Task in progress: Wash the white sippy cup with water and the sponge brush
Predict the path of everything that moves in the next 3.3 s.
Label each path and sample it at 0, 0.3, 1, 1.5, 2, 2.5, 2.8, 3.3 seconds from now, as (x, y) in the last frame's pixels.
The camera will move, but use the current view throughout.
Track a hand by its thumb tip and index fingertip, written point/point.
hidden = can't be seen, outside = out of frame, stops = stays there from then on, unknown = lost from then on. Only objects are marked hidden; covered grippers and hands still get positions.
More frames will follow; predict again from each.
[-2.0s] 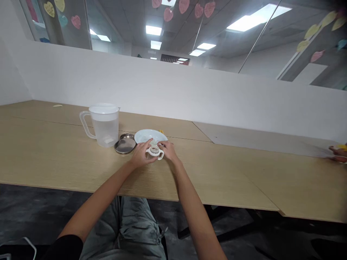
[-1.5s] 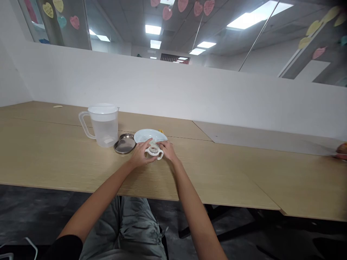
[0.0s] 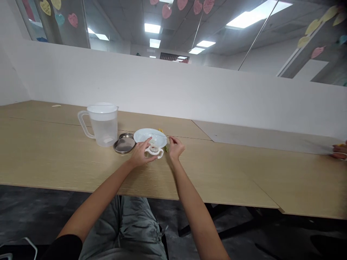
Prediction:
translucent plastic pitcher: (104, 124) (104, 124) (104, 124) (103, 125) (104, 124) (118, 117) (130, 118) (129, 122)
left hand: (157, 158)/(153, 138) (153, 152)/(149, 135) (109, 134)/(101, 127) (82, 123)/(77, 124) (87, 117)/(89, 123) (109, 101)/(106, 106) (125, 102)/(122, 105) (132, 104)/(129, 106)

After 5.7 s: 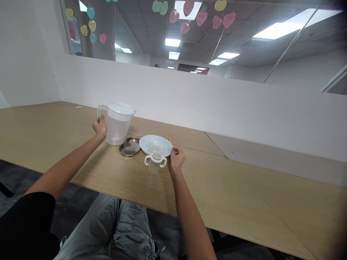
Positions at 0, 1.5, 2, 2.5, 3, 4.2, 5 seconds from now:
clear valve with weighted straw: hidden hidden hidden hidden (154, 143) (163, 143) (161, 142)
right hand: (173, 149)/(172, 148) (174, 147)/(173, 146) (173, 148)/(173, 148) (172, 150)/(171, 149) (173, 151)/(171, 148) (166, 147)/(166, 146) (171, 149)/(170, 147)

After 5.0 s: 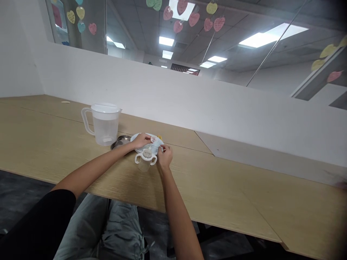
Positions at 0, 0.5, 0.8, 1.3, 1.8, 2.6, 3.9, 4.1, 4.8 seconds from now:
yellow sponge brush with green handle: (160, 137) (161, 139) (179, 131) (158, 131) (151, 135) (156, 132) stops
clear valve with weighted straw: (152, 140) (147, 122) (145, 116) (149, 120) (145, 116) (124, 147) hidden hidden hidden
left hand: (153, 142)/(154, 143) (149, 124)/(149, 127) (146, 117)/(148, 120) (149, 123)/(149, 124) (145, 118)/(147, 120) (129, 140)/(128, 139) (146, 147)/(146, 147) (144, 146)/(145, 145) (150, 153)/(148, 149)
right hand: (162, 147)/(161, 145) (163, 156)/(162, 155) (176, 149)/(175, 146) (164, 144)/(164, 147) (160, 146)/(160, 148) (163, 145)/(163, 149) stops

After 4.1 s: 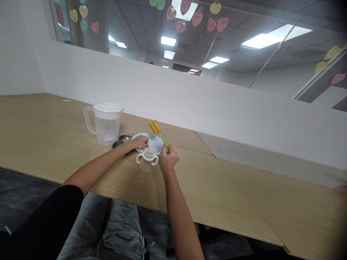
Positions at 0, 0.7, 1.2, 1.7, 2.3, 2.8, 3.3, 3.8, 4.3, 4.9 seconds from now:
yellow sponge brush with green handle: (159, 132) (159, 133) (159, 132) (159, 132) (160, 132) (160, 131) (157, 133) (157, 131) (173, 131) (172, 131)
clear silicone spout: hidden hidden hidden (149, 144) (149, 140) (149, 127) (150, 122) (135, 127) (128, 143) (128, 140)
left hand: (146, 146)/(147, 145) (152, 153)/(149, 149) (148, 151)/(150, 147) (148, 151)/(149, 148) (150, 144)/(151, 143) (151, 127)/(150, 126) (149, 121)/(148, 120) (134, 125)/(132, 126) (131, 136)/(131, 142) (129, 142)/(127, 141)
right hand: (166, 145)/(165, 148) (165, 145)/(165, 149) (166, 145)/(166, 149) (166, 145)/(166, 149) (166, 144)/(166, 149) (166, 144)/(166, 147) (165, 144)/(164, 149) (165, 145)/(165, 150) (177, 144)/(171, 149) (176, 144)/(171, 149)

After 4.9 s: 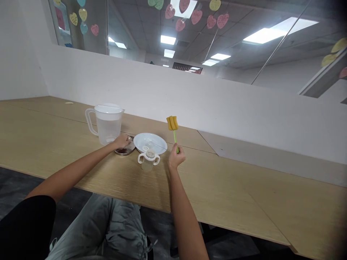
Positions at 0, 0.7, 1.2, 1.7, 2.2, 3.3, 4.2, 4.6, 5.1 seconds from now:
yellow sponge brush with green handle: (173, 130) (173, 131) (168, 134) (158, 137) (155, 138) (181, 131) (178, 130) stops
clear plastic cap: hidden (148, 143) (151, 135) (146, 128) (149, 133) (128, 141) (126, 145) (130, 139) (130, 141)
left hand: (130, 142)/(129, 142) (147, 145)/(149, 142) (152, 138)/(148, 135) (143, 131)/(146, 122) (145, 135)/(152, 129) (130, 142)/(126, 139) (127, 144)/(126, 141) (130, 142)/(128, 139) (131, 143)/(129, 142)
right hand: (178, 143)/(173, 148) (177, 143)/(172, 148) (175, 145)/(171, 149) (168, 146)/(167, 152) (167, 148)/(167, 155) (184, 145)/(178, 152) (181, 145)/(176, 152) stops

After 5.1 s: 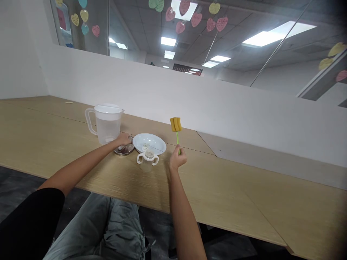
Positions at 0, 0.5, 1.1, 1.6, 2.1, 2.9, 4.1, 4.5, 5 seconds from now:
yellow sponge brush with green handle: (177, 131) (176, 131) (174, 131) (173, 131) (161, 134) (157, 134) (156, 138) (150, 144) (158, 137)
clear plastic cap: (130, 141) (128, 144) hidden hidden (125, 147) hidden hidden hidden hidden
small translucent cup part: hidden hidden hidden (148, 138) (149, 122) (130, 145) hidden hidden hidden
white screw ring: hidden hidden hidden hidden hidden hidden (138, 134) (138, 138) (133, 140)
left hand: (131, 143)/(129, 142) (131, 143)/(130, 140) (140, 138)/(142, 132) (148, 140)/(149, 136) (152, 124)/(149, 121) (131, 146)/(130, 144) (137, 137)/(137, 135) (139, 140)/(138, 134) (133, 142)/(134, 135)
right hand: (180, 145)/(175, 152) (180, 145)/(175, 152) (178, 144)/(174, 152) (178, 144)/(173, 152) (168, 146)/(168, 153) (166, 147)/(167, 154) (165, 148)/(166, 154) (161, 150)/(165, 156) (167, 147)/(168, 155)

